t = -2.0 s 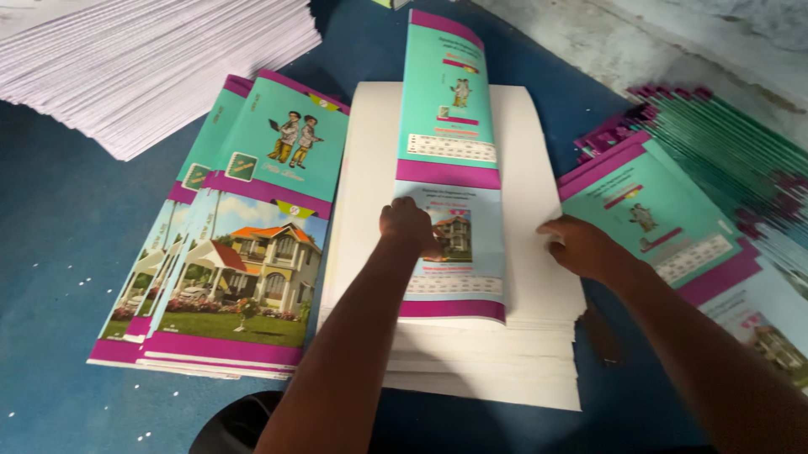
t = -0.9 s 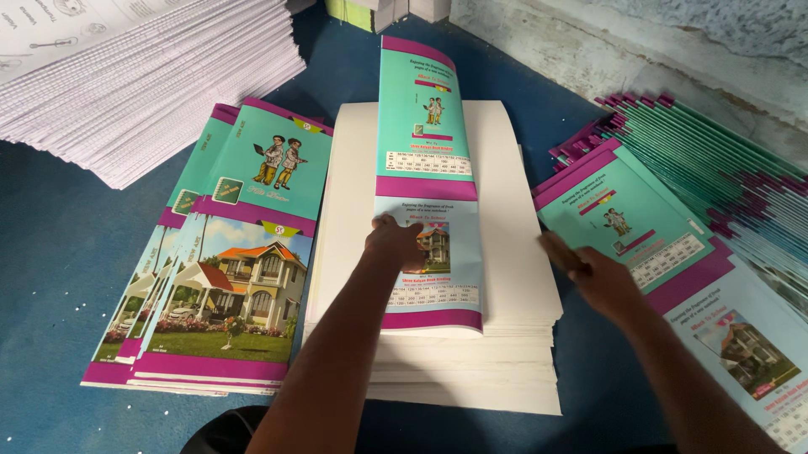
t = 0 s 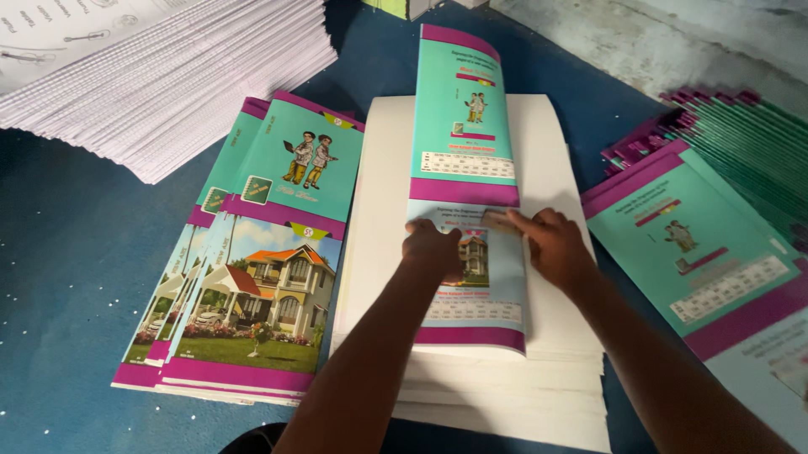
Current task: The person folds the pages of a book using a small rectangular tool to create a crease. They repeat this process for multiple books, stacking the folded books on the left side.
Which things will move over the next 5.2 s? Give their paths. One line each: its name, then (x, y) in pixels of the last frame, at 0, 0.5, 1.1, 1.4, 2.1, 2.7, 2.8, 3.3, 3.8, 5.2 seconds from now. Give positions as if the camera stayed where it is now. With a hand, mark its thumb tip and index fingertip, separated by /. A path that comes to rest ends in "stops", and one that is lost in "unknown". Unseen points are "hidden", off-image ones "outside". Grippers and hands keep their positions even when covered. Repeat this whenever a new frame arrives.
brown rectangular creasing block: (508, 223) (512, 171) (515, 133) (512, 120) (510, 115) (506, 151) (506, 160) (505, 210) (508, 246) (519, 318)
left hand: (456, 278)/(455, 235) (463, 286)/(459, 237) (462, 298)/(458, 247) (461, 299)/(456, 247) (454, 306)/(453, 250) (457, 292)/(449, 238) (454, 291)/(449, 237) (453, 271)/(450, 230) (450, 270)/(447, 225) (452, 260)/(446, 220)
right hand: (531, 239)/(510, 212) (533, 192)/(518, 161) (525, 154)/(526, 126) (521, 139)/(524, 113) (517, 127)/(520, 105) (513, 166)/(508, 143) (513, 174)/(507, 151) (515, 223)/(506, 198) (519, 257)/(507, 232) (534, 323)/(511, 297)

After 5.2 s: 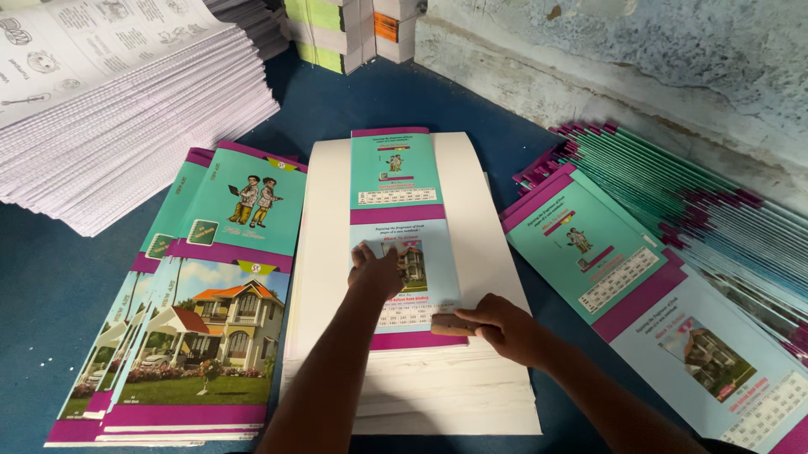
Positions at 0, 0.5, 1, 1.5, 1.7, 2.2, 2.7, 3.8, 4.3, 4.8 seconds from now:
brown rectangular creasing block: (457, 325) (476, 320) (541, 316) (559, 344) stops
teal and purple book cover with pages: (398, 218) (397, 218) (389, 222) (368, 223) (354, 218) (295, 206) (230, 237) (228, 259) stops
teal and purple book cover with pages: hidden hidden hidden (407, 268) (407, 268) (407, 268) (407, 268) (374, 252) (402, 254) (409, 264)
left hand: (401, 283)/(393, 246) (459, 293)/(416, 253) (440, 297)/(403, 260) (394, 283)/(389, 282) (368, 269)/(363, 267) (241, 246)/(239, 252) (150, 296)/(152, 298) (265, 271)/(261, 290) (325, 301)/(320, 290) (348, 312)/(335, 285)
right hand: (476, 331)/(454, 310) (492, 331)/(474, 303) (539, 312)/(542, 302) (551, 316)/(562, 308) (540, 288)/(547, 288) (501, 300)/(516, 295) (500, 297)/(524, 280) (523, 264)/(526, 251) (526, 288)/(531, 263) (516, 289)/(523, 233)

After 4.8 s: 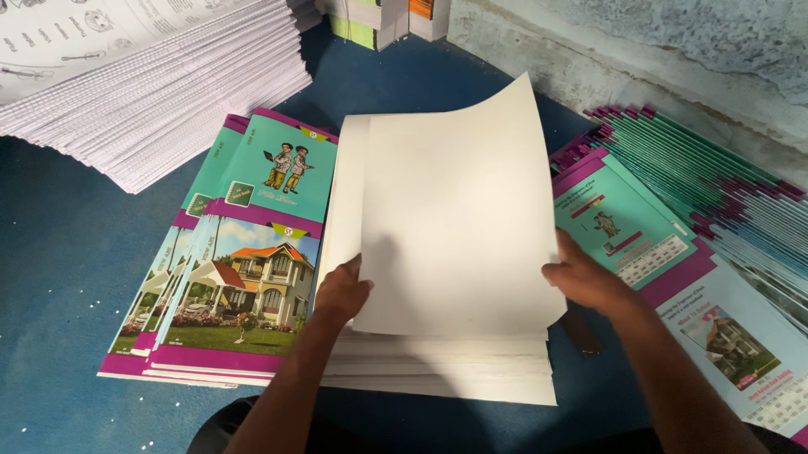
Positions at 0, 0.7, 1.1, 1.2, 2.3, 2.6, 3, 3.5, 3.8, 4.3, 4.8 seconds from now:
teal and purple book cover with pages: (454, 219) (447, 208) (420, 186) (415, 186) (392, 192) (390, 195) (388, 196) (390, 199) (393, 195) (399, 194) (413, 199)
left hand: (372, 284)/(359, 257) (403, 249)/(396, 255) (408, 232)/(409, 243) (407, 235)/(399, 247) (381, 258)/(364, 253) (366, 258)/(361, 252) (366, 257)/(361, 253) (383, 258)/(377, 247) (408, 268)/(393, 247) (414, 271)/(409, 245) (412, 263)/(410, 233)
right hand: (540, 270)/(551, 216) (426, 293)/(464, 227) (393, 295)/(412, 249) (406, 272)/(415, 241) (416, 237)/(436, 194) (414, 240)/(431, 197) (410, 240)/(429, 196) (407, 246)/(426, 205) (409, 247)/(427, 208) (455, 238)/(460, 218) (565, 288)/(570, 276)

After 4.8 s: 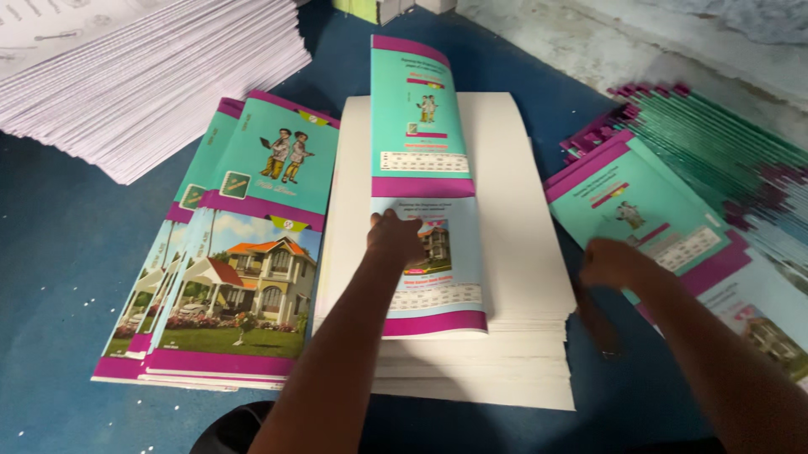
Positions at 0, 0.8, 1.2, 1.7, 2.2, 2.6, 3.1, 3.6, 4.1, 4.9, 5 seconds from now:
brown rectangular creasing block: (596, 320) (584, 243) (488, 231) (466, 234) (464, 184) (463, 157) (466, 127) (470, 110) (470, 127) (468, 180) (469, 185)
teal and purple book cover with pages: (423, 193) (426, 196) (426, 197) (427, 198) (427, 205) (428, 207) (428, 211) (429, 212) (429, 210) stops
left hand: (421, 254)/(419, 222) (416, 262)/(420, 227) (414, 266)/(420, 228) (424, 269)/(429, 233) (421, 273)/(429, 242) (422, 275)/(431, 242) (420, 282)/(430, 246) (422, 288)/(431, 251) (420, 282)/(431, 248) (424, 279)/(432, 242) (423, 282)/(432, 241)
right hand: (582, 279)/(588, 267) (590, 259)/(595, 245) (501, 242)/(487, 213) (488, 245)/(467, 222) (480, 197)/(466, 176) (482, 172)/(468, 150) (479, 147)/(474, 123) (474, 121)/(475, 112) (480, 140)/(476, 121) (481, 194)/(470, 173) (481, 198)/(473, 177)

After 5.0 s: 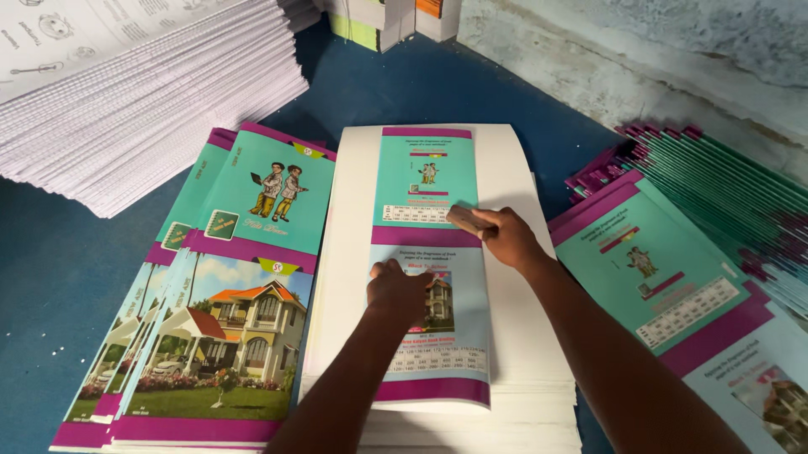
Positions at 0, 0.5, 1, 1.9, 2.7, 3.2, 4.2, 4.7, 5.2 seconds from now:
brown rectangular creasing block: (471, 223) (476, 218) (473, 271) (488, 356) (596, 355) (600, 365) hidden hidden (608, 381)
teal and purple book cover with pages: (427, 241) (423, 227) (425, 223) (424, 219) (419, 224) (398, 226) (257, 226) (249, 249) (252, 254)
teal and purple book cover with pages: hidden hidden hidden hidden hidden (467, 303) (467, 303) (467, 303) (446, 283)
left hand: (421, 324)/(431, 278) (422, 292)/(431, 260) (423, 284)/(432, 254) (420, 279)/(421, 257) (474, 308)/(435, 262) (416, 270)/(410, 273) (178, 266)/(182, 268) (175, 314)/(169, 306) (221, 285)/(202, 264)
right hand: (482, 232)/(474, 210) (481, 229)/(477, 204) (488, 282)/(470, 257) (500, 353)/(477, 334) (584, 332)/(581, 329) (582, 338)/(600, 317) (537, 308)/(558, 296) (541, 311)/(567, 300) (554, 286)/(558, 276)

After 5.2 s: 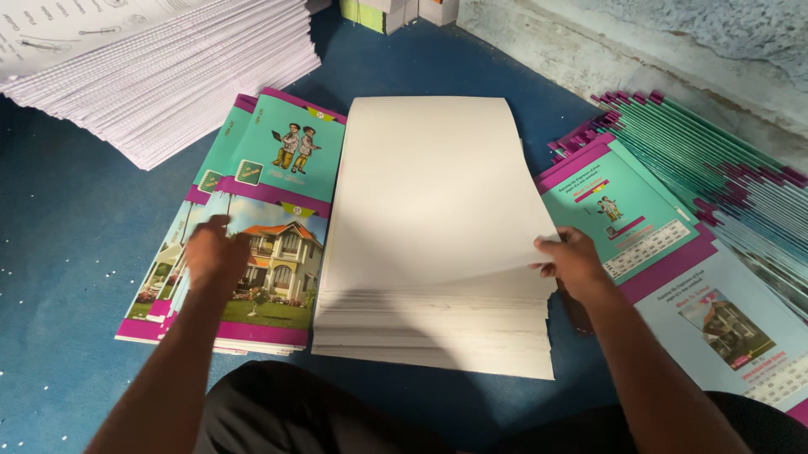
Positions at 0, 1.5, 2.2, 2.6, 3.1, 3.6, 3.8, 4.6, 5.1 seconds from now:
teal and purple book cover with pages: (436, 189) (451, 195) (443, 171) (425, 162) (413, 159) (409, 169) stops
left hand: (243, 232)/(226, 214) (376, 265)/(373, 253) (417, 210)/(411, 235) (419, 221)/(406, 237) (401, 222)/(406, 228) (397, 239)/(379, 234) (385, 241)/(380, 236) (383, 235)/(384, 213) (388, 237)/(386, 233)
right hand: (536, 239)/(540, 234) (504, 250)/(521, 211) (422, 282)/(437, 236) (415, 250)/(431, 221) (444, 197)/(462, 156) (436, 208)/(451, 169) (435, 212)/(451, 174) (432, 223)/(442, 184) (427, 225)/(443, 188)

